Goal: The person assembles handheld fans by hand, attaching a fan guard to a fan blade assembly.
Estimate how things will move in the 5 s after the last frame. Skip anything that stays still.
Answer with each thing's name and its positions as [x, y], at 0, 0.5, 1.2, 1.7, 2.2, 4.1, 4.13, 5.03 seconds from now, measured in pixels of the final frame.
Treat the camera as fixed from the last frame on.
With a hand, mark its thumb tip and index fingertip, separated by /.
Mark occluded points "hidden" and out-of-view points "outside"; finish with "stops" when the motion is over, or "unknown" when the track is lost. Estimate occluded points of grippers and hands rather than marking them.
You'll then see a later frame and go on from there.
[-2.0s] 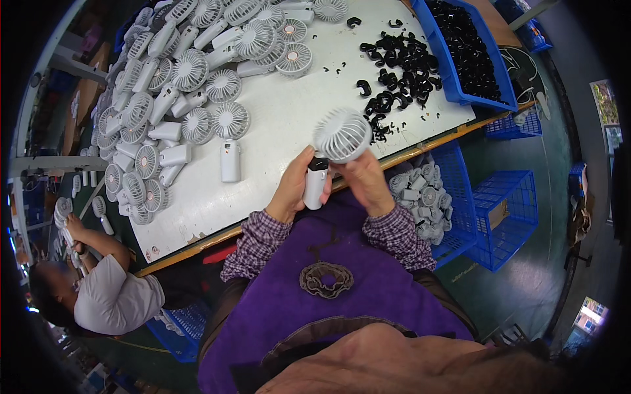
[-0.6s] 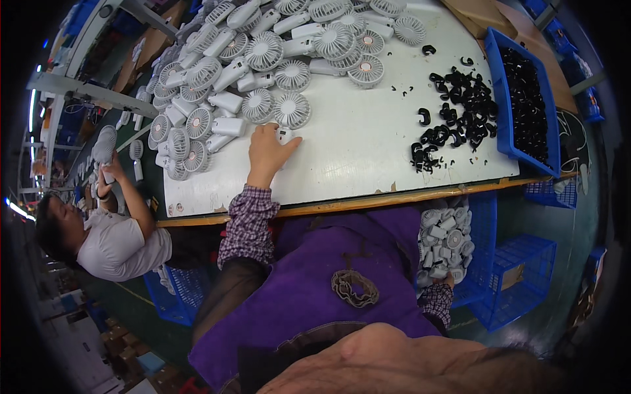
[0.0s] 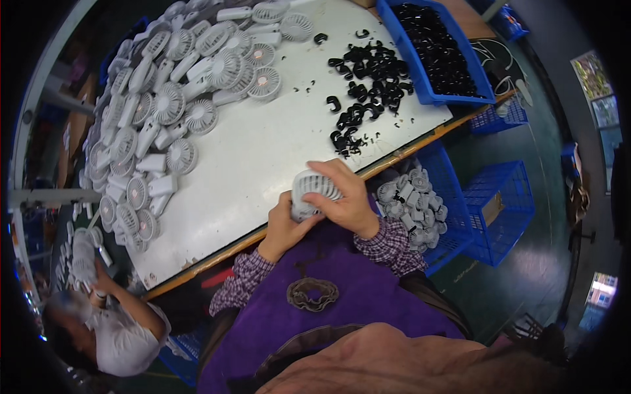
white handheld fan: [312, 195] [273, 184] [265, 151] [285, 165] [304, 175] hidden hidden hidden
white handheld fan: hidden hidden [207, 209] [207, 209] [207, 209] [243, 195] [255, 194] [259, 170]
black plastic clip: hidden hidden [290, 171] [284, 184] [302, 188] hidden hidden hidden
left hand: [318, 215]/[300, 194] [274, 194]/[278, 201] [283, 180]/[277, 169] [296, 184]/[287, 184] [299, 172]/[325, 201] [250, 216]/[233, 201] [260, 214]/[242, 198] [264, 183]/[268, 183]
right hand: [310, 202]/[314, 166] [327, 129]/[326, 120] [309, 158]/[303, 164] [305, 185]/[303, 189] [314, 150]/[312, 135] [405, 172]/[401, 170] [401, 167]/[397, 165] [342, 144]/[351, 141]

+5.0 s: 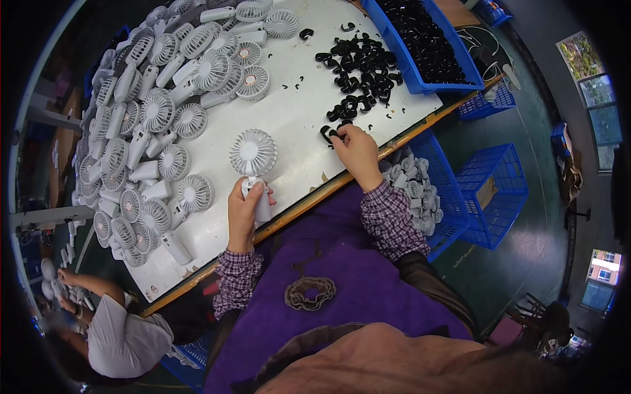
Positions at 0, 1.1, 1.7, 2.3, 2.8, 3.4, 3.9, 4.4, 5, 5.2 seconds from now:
white handheld fan: [254, 169] [286, 169] [306, 163] [350, 167] hidden hidden hidden hidden hidden hidden
white handheld fan: [164, 230] [164, 230] [164, 230] hidden hidden [152, 231] [296, 194] [256, 175] [257, 162] [265, 168]
black plastic clip: [332, 135] [283, 190] [304, 171] [321, 178] hidden hidden hidden hidden hidden hidden
black plastic clip: hidden hidden hidden hidden hidden hidden [318, 126] [319, 130] [268, 180] [269, 186]
left hand: [258, 183]/[263, 183] [293, 189]/[284, 186] [292, 178]/[319, 193] [307, 196]/[328, 198] [258, 205]/[266, 209] [178, 228]/[162, 233] [315, 215]/[299, 196] [263, 188]/[266, 187] [279, 180]/[276, 179] [282, 185]/[278, 185]
right hand: [334, 138]/[342, 134] [301, 189]/[309, 201] [309, 149]/[310, 132] [339, 185]/[323, 163] [418, 230]/[426, 224] [391, 191]/[389, 192] [304, 189]/[301, 165] [319, 138]/[321, 129] [291, 187]/[291, 188] [299, 188]/[299, 190]

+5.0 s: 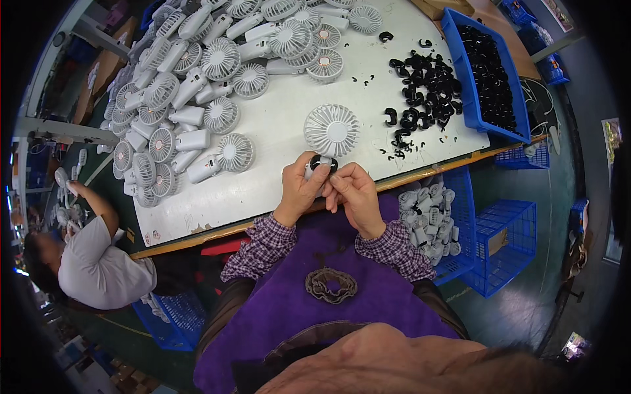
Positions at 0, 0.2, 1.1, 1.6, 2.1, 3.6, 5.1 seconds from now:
white handheld fan: [327, 142] [331, 150] [370, 165] [440, 199] hidden hidden hidden
white handheld fan: [224, 159] [224, 159] [224, 159] [224, 159] [215, 160] [307, 148] [331, 158]
black plastic clip: [323, 163] [321, 169] [360, 174] hidden hidden hidden hidden
left hand: [329, 167]/[323, 164] [329, 172]/[323, 172] [341, 187]/[357, 204] [318, 190]/[325, 196] [203, 183]/[195, 176] [307, 159]/[309, 163] [315, 165]/[327, 173]
right hand: [338, 177]/[338, 178] [345, 181]/[343, 182] [363, 178]/[346, 160] [437, 203]/[425, 197] [391, 200]/[391, 199] [400, 131]/[401, 129] [372, 176]/[376, 148]

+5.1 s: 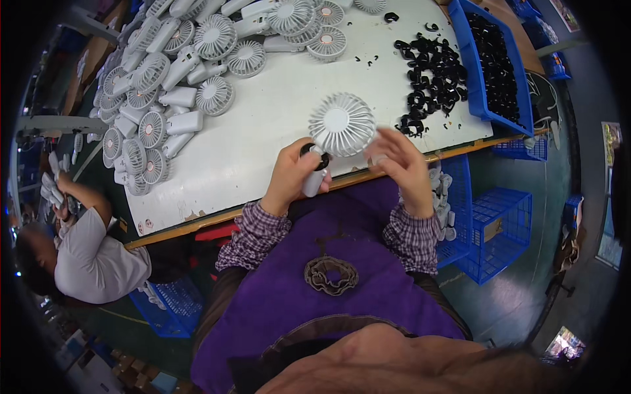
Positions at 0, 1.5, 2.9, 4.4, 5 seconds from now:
white handheld fan: [333, 141] [380, 198] [353, 166] hidden hidden
white handheld fan: hidden hidden [174, 144] [163, 135] [361, 180]
black plastic clip: [314, 155] [351, 175] [345, 171] hidden hidden
left hand: [317, 148]/[328, 156] [341, 178]/[346, 166] [349, 194]/[345, 201] [191, 151]/[166, 139] [344, 194]/[330, 189]
right hand: [377, 160]/[379, 131] [384, 171]/[367, 118] [358, 150]/[357, 112] [457, 184]/[454, 181] [350, 162]/[353, 146]

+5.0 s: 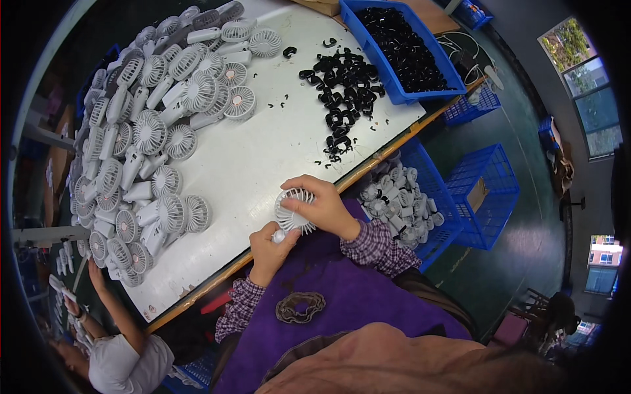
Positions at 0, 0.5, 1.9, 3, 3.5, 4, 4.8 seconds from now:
white handheld fan: [293, 216] [253, 192] [260, 169] [284, 189] [387, 200] hidden hidden
white handheld fan: [163, 213] [163, 213] [163, 213] [163, 213] [163, 213] [163, 213] [289, 201]
black plastic clip: hidden hidden [272, 188] [285, 199] hidden hidden hidden
left hand: [298, 231]/[287, 231] [244, 209]/[256, 209] [280, 192]/[271, 190] [281, 217]/[305, 224] [353, 241]/[353, 239] [199, 239]/[199, 233] [299, 218]/[280, 203]
right hand: [287, 203]/[285, 188] [346, 120]/[339, 116] [291, 185]/[289, 192] [293, 196]/[274, 183] [380, 200]/[360, 198] [414, 210]/[410, 213] [287, 200]/[284, 171]

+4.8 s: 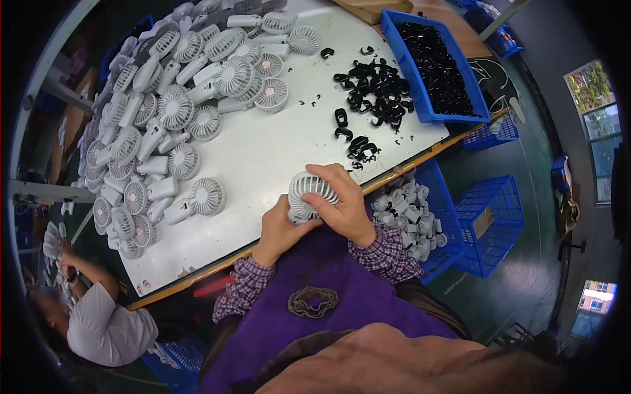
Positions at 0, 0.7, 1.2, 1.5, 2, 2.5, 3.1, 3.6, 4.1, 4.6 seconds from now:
white handheld fan: [309, 198] [258, 187] [279, 157] [285, 162] [312, 185] [301, 180] [415, 213] hidden hidden hidden
white handheld fan: hidden hidden hidden hidden [158, 208] [158, 208] [158, 208] [158, 205] [320, 205] [280, 197]
black plastic clip: hidden hidden [302, 179] [287, 186] [294, 191] [298, 190] hidden hidden hidden hidden
left hand: [316, 217]/[300, 199] [259, 199]/[262, 204] [283, 189]/[278, 179] [293, 190]/[284, 184] [284, 178]/[306, 202] [289, 209]/[313, 218] [179, 229]/[172, 221] [170, 228]/[147, 219] [321, 226]/[307, 205] [281, 209]/[282, 218]
right hand: [310, 197]/[312, 169] [355, 132]/[347, 132] [313, 184]/[309, 180] [298, 195]/[292, 196] [326, 183]/[322, 151] [309, 186]/[292, 170] [427, 212]/[414, 210] [422, 207]/[416, 206] [323, 192]/[320, 173] [328, 155]/[324, 148]

